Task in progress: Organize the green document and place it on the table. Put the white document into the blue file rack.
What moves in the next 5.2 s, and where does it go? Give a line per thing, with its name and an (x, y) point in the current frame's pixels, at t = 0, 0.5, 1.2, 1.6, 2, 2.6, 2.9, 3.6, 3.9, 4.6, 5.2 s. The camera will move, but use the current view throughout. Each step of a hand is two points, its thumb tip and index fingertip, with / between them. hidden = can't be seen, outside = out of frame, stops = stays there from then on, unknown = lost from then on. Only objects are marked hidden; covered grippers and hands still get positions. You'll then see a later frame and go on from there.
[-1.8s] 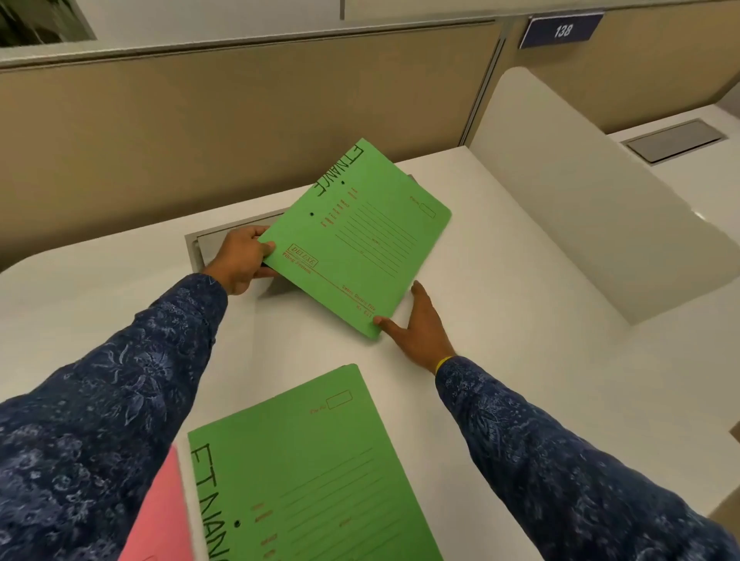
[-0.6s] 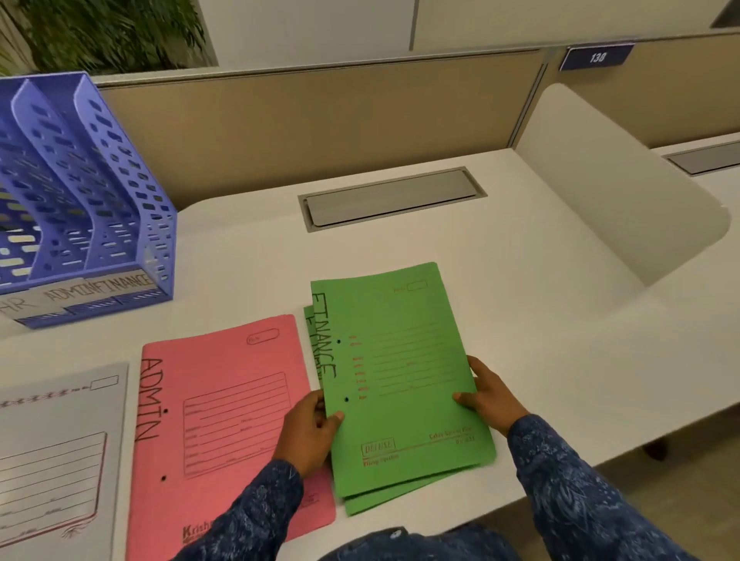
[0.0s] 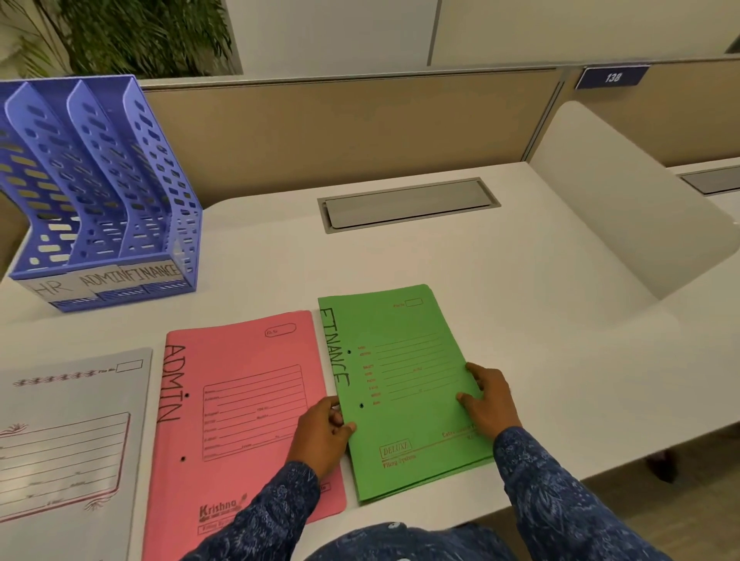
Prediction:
green FINANCE folder: (402, 387) (399, 385) (409, 379) (433, 352) stops
white HR folder with red printed box: (64, 463) (64, 463) (64, 463) (64, 463) (64, 463) (64, 463) (64, 463) (64, 463) (71, 467) (58, 470) (1, 446)
left hand: (351, 424)/(348, 402) (353, 422)/(348, 392) (320, 418)/(303, 389) (297, 454)/(274, 399) (264, 508)/(222, 428) outside/(107, 497) (104, 557)/(31, 497) outside outside outside outside
right hand: (457, 397)/(467, 369) (430, 415)/(452, 381) (406, 415)/(429, 378) (343, 437)/(372, 383) (286, 478)/(319, 397) (215, 529)/(234, 432) (142, 534)/(172, 432) outside/(83, 484) outside/(81, 483) outside/(82, 485) (29, 482)/(100, 416)

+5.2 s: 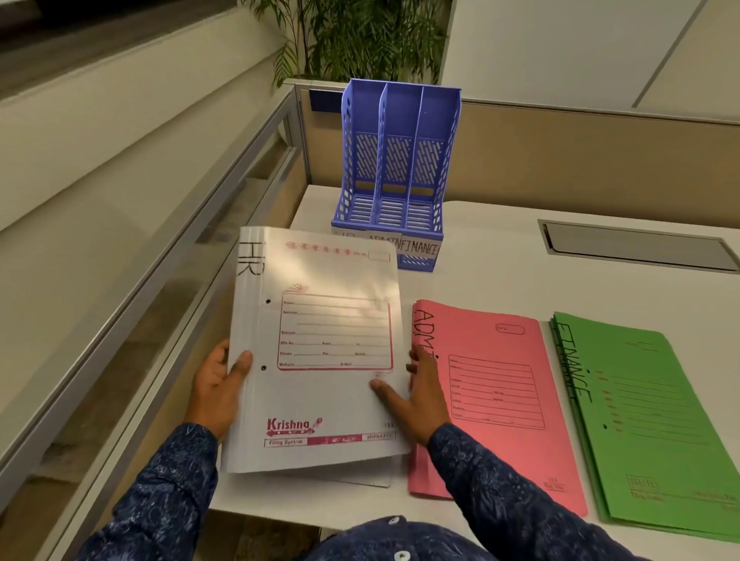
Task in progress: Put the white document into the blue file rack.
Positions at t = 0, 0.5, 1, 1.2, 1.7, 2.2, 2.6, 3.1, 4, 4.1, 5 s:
white HR folder with red printed box: (321, 345) (334, 284) (326, 259) (281, 189) (293, 87) (324, 108) (336, 109) (332, 106) (344, 121) (346, 124) (345, 129)
left hand: (248, 351)/(251, 341) (271, 298)/(267, 275) (292, 286)/(285, 262) (284, 236)/(272, 217) (309, 135)/(301, 131) (333, 142)/(329, 138) (338, 139)/(332, 127) (347, 137)/(341, 132) (346, 176)/(342, 178) (346, 177)/(343, 179) (342, 189)/(338, 188)
right hand: (374, 378)/(400, 349) (408, 320)/(407, 307) (400, 283)/(418, 261) (362, 270)/(384, 236) (328, 223)/(352, 186) (335, 219)/(356, 190) (330, 211)/(350, 188) (343, 209)/(353, 190) (339, 215)/(352, 204) stops

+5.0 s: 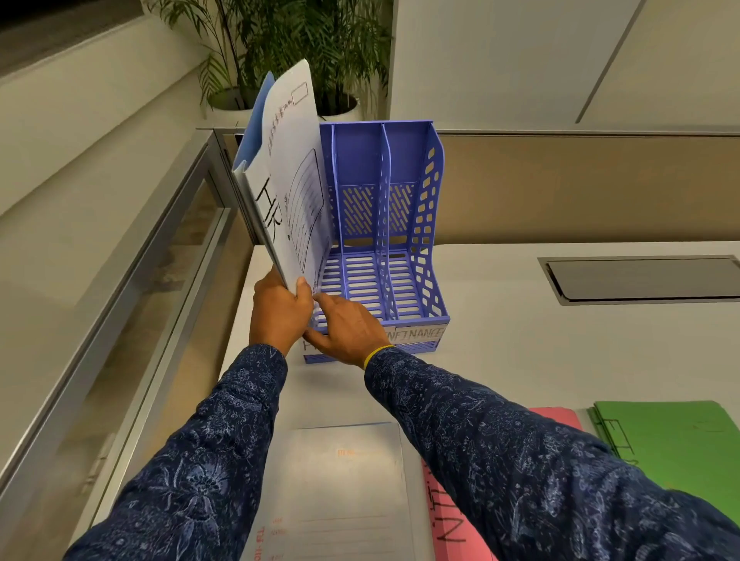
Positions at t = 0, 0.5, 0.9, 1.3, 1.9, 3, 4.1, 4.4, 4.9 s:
white HR folder with red printed box: (291, 197) (304, 220) (310, 223) (278, 202) stops
white HR folder with faint orange print: (335, 497) (335, 497) (335, 497) (335, 497) (335, 497) (319, 503) (276, 249) (276, 229) (271, 200)
left hand: (299, 280)/(294, 275) (317, 293)/(293, 279) (309, 313)/(279, 288) (298, 407)/(263, 369) outside/(269, 511) (240, 548)/(237, 513) (240, 256)/(197, 231) (229, 207)/(193, 180) (249, 194)/(204, 162)
right hand: (300, 326)/(315, 295) (306, 325)/(320, 302) (307, 329)/(320, 303) (341, 430)/(352, 380) outside/(383, 520) outside/(386, 517) (279, 330)/(302, 271) (280, 334)/(301, 272) (280, 306)/(298, 274)

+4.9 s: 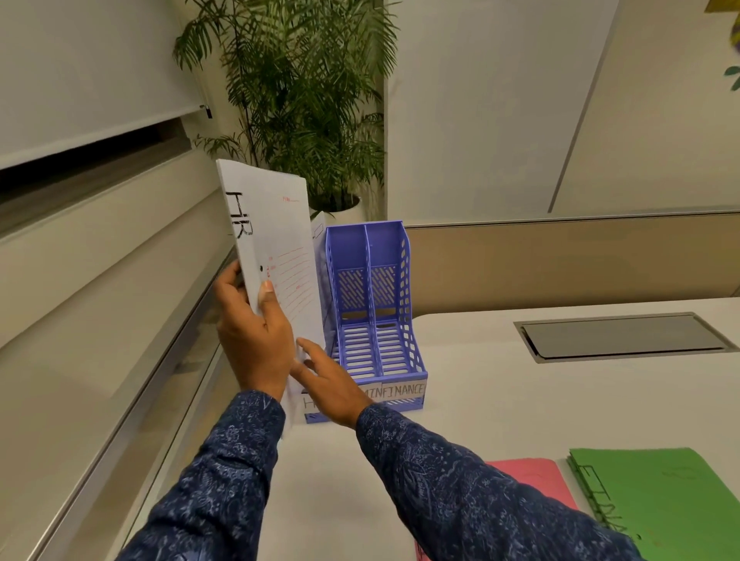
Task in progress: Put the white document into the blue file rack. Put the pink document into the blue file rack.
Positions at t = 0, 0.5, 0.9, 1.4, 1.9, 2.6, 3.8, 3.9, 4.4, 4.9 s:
white HR folder with faint orange print: (281, 283) (282, 261) (285, 258) (300, 260) (312, 292) stops
pink ADMIN folder with black print: (534, 480) (534, 480) (534, 480) (534, 480) (534, 480) (534, 480) (534, 480) (534, 480) outside outside
left hand: (264, 280)/(240, 263) (284, 296)/(259, 288) (297, 298)/(269, 285) (313, 301)/(266, 284) (315, 291)/(291, 268) (308, 338)/(262, 300) outside outside outside outside
right hand: (283, 358)/(298, 337) (298, 395)/(316, 355) (314, 384)/(327, 361) (328, 373)/(333, 362) (314, 378)/(332, 347) (332, 399)/(349, 358) outside outside outside outside

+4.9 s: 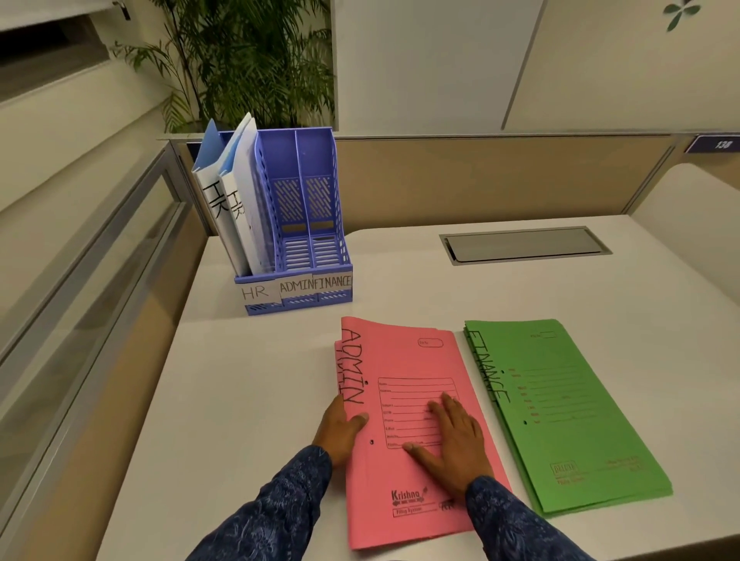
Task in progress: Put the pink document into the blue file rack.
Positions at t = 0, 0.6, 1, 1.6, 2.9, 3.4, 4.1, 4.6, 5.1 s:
pink ADMIN folder with black print: (414, 422) (354, 332) (292, 274) (226, 139) (255, 124) (257, 132) (270, 149) (276, 194) (276, 194)
left hand: (361, 415)/(361, 394) (310, 347)/(304, 323) (266, 301)/(258, 289) (237, 182)/(228, 167) (270, 183)/(247, 164) (273, 192)/(245, 173) (283, 215)/(244, 181) (320, 321)/(283, 291) (367, 420)/(335, 378)
right hand: (407, 439)/(431, 398) (409, 333)/(419, 325) (352, 258)/(364, 245) (266, 248)/(275, 234) (285, 259)/(294, 260) (277, 267)/(288, 259) (285, 267)/(298, 246) (336, 333)/(349, 299) (390, 417)/(409, 365)

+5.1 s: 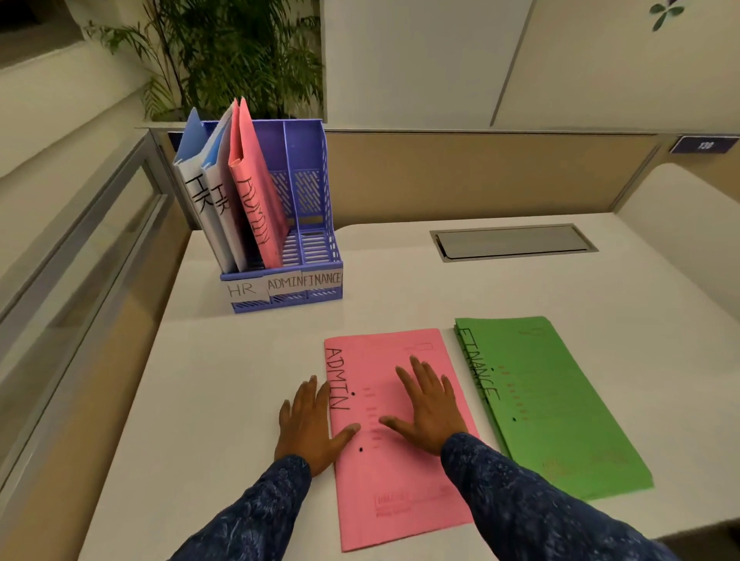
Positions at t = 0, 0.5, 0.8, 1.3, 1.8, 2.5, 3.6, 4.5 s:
pink ADMIN folder with red print: (399, 428) (399, 428) (399, 427) (402, 426) (354, 350) (214, 175) (239, 155) (239, 141)
left hand: (358, 421)/(324, 378) (358, 429)/(329, 398) (364, 411)/(338, 403) (358, 409)/(350, 389) (316, 351)/(307, 328) (215, 214)/(175, 188) (241, 164)/(186, 99) (241, 144)/(186, 83)
right hand: (381, 417)/(400, 364) (396, 452)/(417, 393) (397, 454)/(417, 393) (398, 451)/(418, 391) (370, 373)/(399, 322) (251, 322)/(274, 251) (287, 273)/(285, 231) (276, 263)/(287, 254)

